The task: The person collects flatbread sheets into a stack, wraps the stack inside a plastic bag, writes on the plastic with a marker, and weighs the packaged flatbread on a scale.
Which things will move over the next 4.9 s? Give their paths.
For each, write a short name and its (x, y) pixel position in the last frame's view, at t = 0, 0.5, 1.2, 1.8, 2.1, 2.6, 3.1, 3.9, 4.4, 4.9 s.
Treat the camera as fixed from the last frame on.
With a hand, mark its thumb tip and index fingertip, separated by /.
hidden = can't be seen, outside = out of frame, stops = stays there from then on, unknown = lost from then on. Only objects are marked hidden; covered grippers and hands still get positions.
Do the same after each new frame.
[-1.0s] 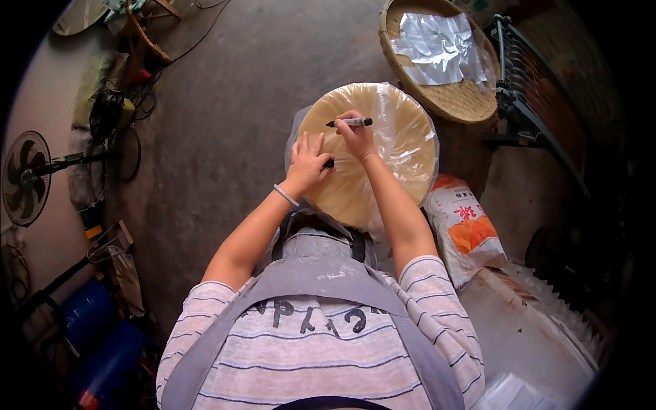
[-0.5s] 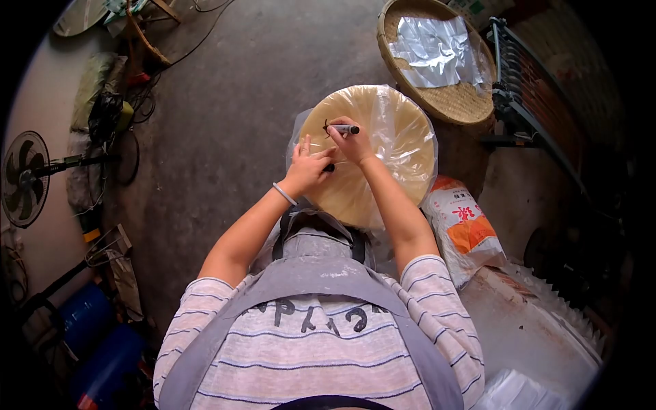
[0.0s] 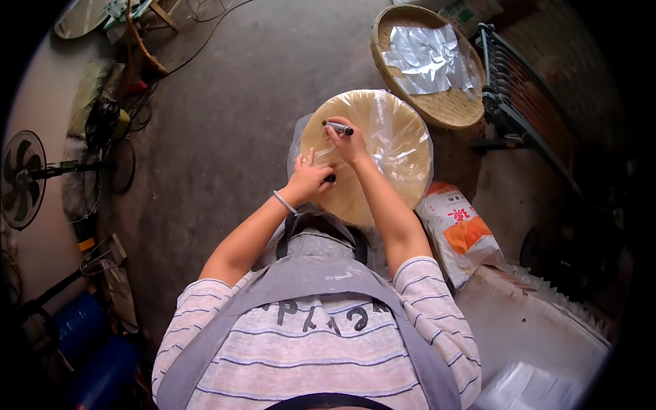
flatbread stack in clear plastic bag: (366, 157) (366, 157) (366, 157) (366, 157) (366, 157) (363, 158) (371, 167) (404, 271) (395, 247) (394, 241)
black and silver marker: (339, 127) (347, 129) (314, 202) (277, 237) hidden hidden hidden hidden hidden hidden
black marker cap: (330, 177) (315, 170) (290, 205) (262, 232) hidden hidden hidden hidden hidden hidden
left hand: (330, 184)/(332, 172) (321, 178)/(317, 172) (296, 213)/(291, 205) (263, 239)/(261, 225) (260, 220)/(261, 216) (291, 230)/(289, 230) (289, 195)/(296, 202) (338, 229)/(337, 235) (269, 264)/(268, 274) (293, 252)/(278, 263)
right hand: (329, 129)/(332, 127) (334, 129)/(332, 127) (315, 201)/(317, 189) (293, 237)/(295, 245) (273, 248)/(288, 238) (362, 161)/(373, 146) (387, 175)/(391, 177) (422, 282)/(419, 287) (404, 258)/(402, 259) (405, 261)/(407, 261)

